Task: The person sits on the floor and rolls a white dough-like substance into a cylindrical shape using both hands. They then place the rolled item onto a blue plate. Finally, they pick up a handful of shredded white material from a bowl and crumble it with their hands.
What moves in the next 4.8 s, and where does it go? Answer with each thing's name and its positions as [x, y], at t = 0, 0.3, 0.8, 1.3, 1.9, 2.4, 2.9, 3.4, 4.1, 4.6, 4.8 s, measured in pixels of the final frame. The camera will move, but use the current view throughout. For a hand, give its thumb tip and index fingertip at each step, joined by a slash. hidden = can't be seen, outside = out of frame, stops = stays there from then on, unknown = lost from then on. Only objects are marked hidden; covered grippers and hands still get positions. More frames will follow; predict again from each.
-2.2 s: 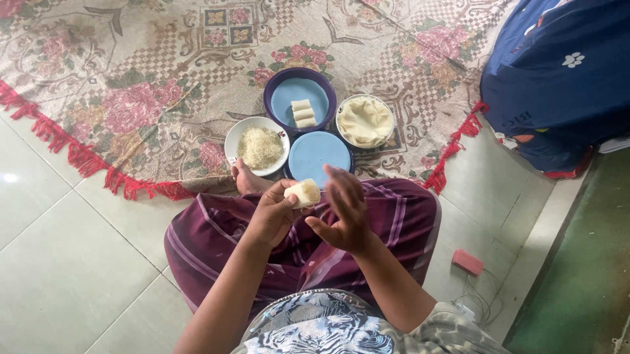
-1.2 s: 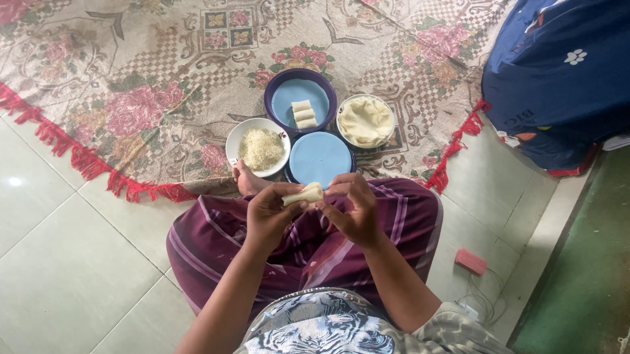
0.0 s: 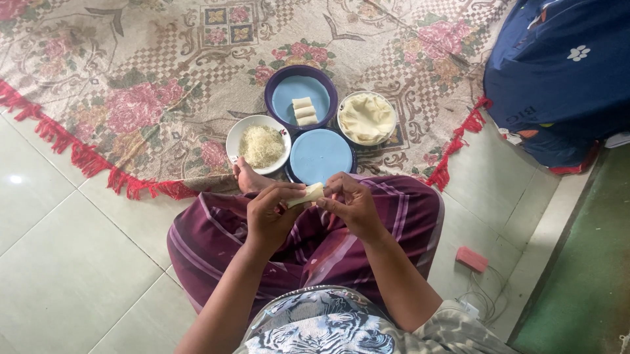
white rolled spring roll: [306, 195] [306, 194] [308, 200] [314, 200] [331, 188] [334, 186] [333, 181] [321, 183] [314, 184] [308, 181] [307, 183]
left hand: [310, 200]/[306, 193] [310, 200]/[304, 190] [314, 205]/[308, 189] [316, 204]/[310, 188] [334, 228]/[309, 183] [337, 220]/[321, 183] [335, 210]/[320, 174] [331, 201]/[295, 156] [310, 188]/[307, 178] [302, 184]/[301, 177] [301, 185]/[300, 178]
right hand: [317, 200]/[321, 197] [320, 195]/[322, 191] [313, 214]/[313, 193] [314, 209]/[312, 188] [334, 194]/[336, 178] [335, 193]/[335, 178] [332, 188]/[332, 173] [321, 190]/[322, 173] [324, 184]/[328, 154] [316, 199]/[320, 175] [318, 199]/[319, 179]

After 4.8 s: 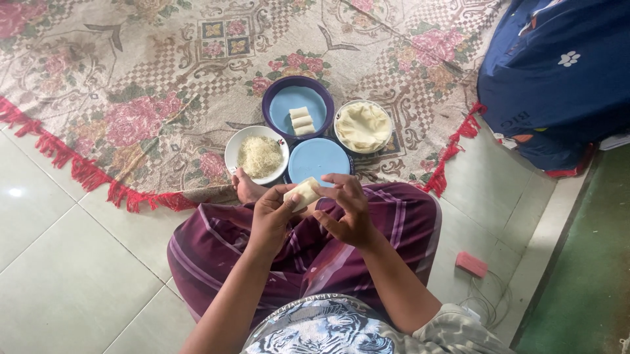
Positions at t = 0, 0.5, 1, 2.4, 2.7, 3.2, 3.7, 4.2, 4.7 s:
white rolled spring roll: [303, 194] [309, 200] [314, 205] [308, 207] [306, 208] [311, 210] [317, 211] [322, 212] [321, 217]
left hand: [298, 196]/[297, 189] [304, 203]/[300, 193] [303, 208]/[303, 188] [295, 206]/[297, 192] [300, 213]/[291, 196] [321, 223]/[290, 189] [338, 246]/[324, 216] [334, 244]/[316, 213] [335, 244]/[327, 217]
right hand: [314, 210]/[315, 190] [318, 210]/[327, 178] [312, 211]/[322, 192] [303, 230]/[325, 186] [309, 224]/[316, 188] [311, 216]/[311, 203] [315, 213]/[317, 204] stops

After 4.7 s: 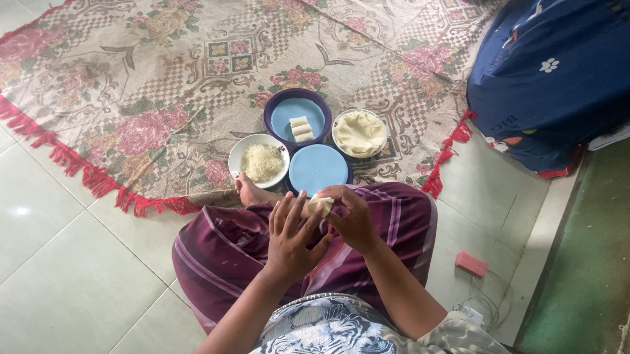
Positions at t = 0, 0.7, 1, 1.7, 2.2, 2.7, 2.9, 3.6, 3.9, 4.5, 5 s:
white rolled spring roll: [318, 207] [316, 213] [318, 217] [301, 245] [272, 255] [262, 245] [275, 245] [345, 217] [362, 170] [327, 131] [317, 142]
left hand: [332, 234]/[324, 207] [331, 234]/[303, 198] [327, 231]/[313, 195] [305, 255]/[294, 222] [269, 261]/[263, 240] [259, 250]/[254, 228] [273, 251]/[268, 235] [354, 226]/[336, 198] [366, 174]/[356, 163] [331, 137]/[325, 126] [313, 152]/[308, 138]
right hand: [314, 206]/[318, 197] [317, 218]/[317, 204] [318, 226]/[321, 211] [307, 246]/[311, 234] [285, 251]/[286, 240] [271, 239]/[273, 230] [285, 239]/[287, 230] [357, 213]/[360, 206] [375, 166]/[376, 156] [332, 134]/[333, 122] [324, 144]/[325, 133]

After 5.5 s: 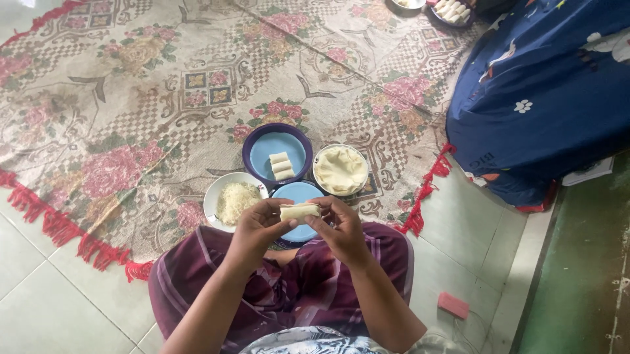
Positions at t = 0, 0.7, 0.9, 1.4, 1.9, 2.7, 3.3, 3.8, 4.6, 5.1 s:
white rolled spring roll: [300, 212] [296, 215] [286, 210] [280, 211] [288, 219] [290, 223] [289, 226] [289, 227] [283, 219] [284, 223]
left hand: [298, 223]/[293, 204] [293, 222]/[291, 209] [281, 214]/[284, 203] [272, 214]/[277, 205] [285, 223]/[285, 213] [292, 228]/[287, 217] [292, 233]/[287, 221] [292, 232]/[287, 221] [299, 227]/[291, 204] [291, 233]/[280, 211]
right hand: [305, 219]/[307, 206] [301, 216]/[303, 205] [301, 222]/[319, 181] [286, 240]/[289, 209] [292, 231]/[295, 208] [293, 228]/[295, 215] [288, 230]/[287, 217] [289, 232]/[287, 219] [292, 225]/[301, 215] [293, 223]/[298, 212]

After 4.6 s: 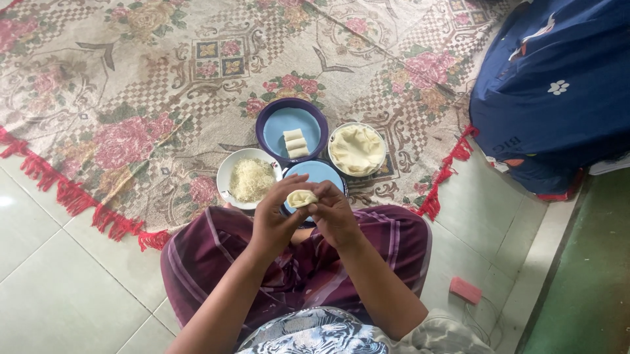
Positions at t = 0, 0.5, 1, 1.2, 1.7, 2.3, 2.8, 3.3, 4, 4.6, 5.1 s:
white rolled spring roll: [301, 199] [302, 203] [306, 203] [308, 203] [294, 193] [299, 201] [306, 205] [307, 184] [302, 127] [296, 121] [291, 126]
left hand: [320, 208]/[311, 184] [310, 214]/[299, 191] [303, 211]/[294, 196] [303, 210]/[292, 189] [283, 192]/[289, 186] [286, 201]/[288, 193] [303, 209]/[298, 198] [297, 184]/[292, 175] [292, 125]/[287, 123] [288, 121]/[284, 118] [283, 134]/[281, 127]
right hand: [309, 206]/[318, 196] [310, 204]/[315, 193] [311, 208]/[311, 195] [313, 208]/[314, 193] [302, 226]/[329, 181] [298, 231]/[313, 189] [312, 211]/[314, 193] [319, 186]/[321, 174] [313, 127]/[314, 120] [305, 120]/[306, 116] [299, 128]/[299, 120]

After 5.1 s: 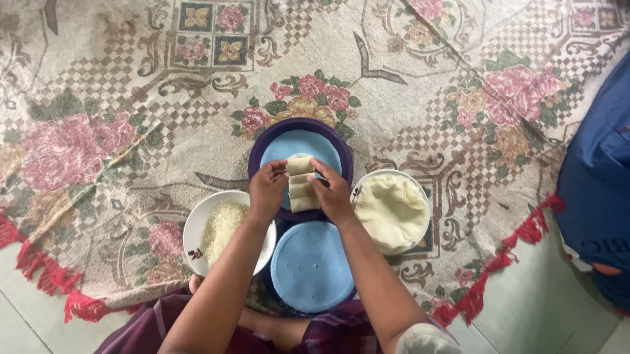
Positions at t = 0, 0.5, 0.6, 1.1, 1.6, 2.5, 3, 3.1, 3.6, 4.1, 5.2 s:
left hand: [286, 174]/[285, 160] [295, 170]/[283, 146] [296, 170]/[284, 145] [297, 171]/[290, 149] [294, 170]/[290, 154] [302, 182]/[291, 157] [298, 182]/[290, 158] [298, 183]/[290, 158] [298, 182]/[290, 157] [304, 214]/[297, 179] [254, 321]/[224, 271]
right hand: [310, 176]/[312, 160] [299, 174]/[307, 151] [298, 174]/[307, 152] [296, 172]/[307, 155] [297, 178]/[309, 157] [303, 182]/[304, 154] [308, 178]/[309, 154] [307, 179]/[308, 155] [308, 178]/[310, 155] [318, 205]/[320, 174] [293, 321]/[327, 283]

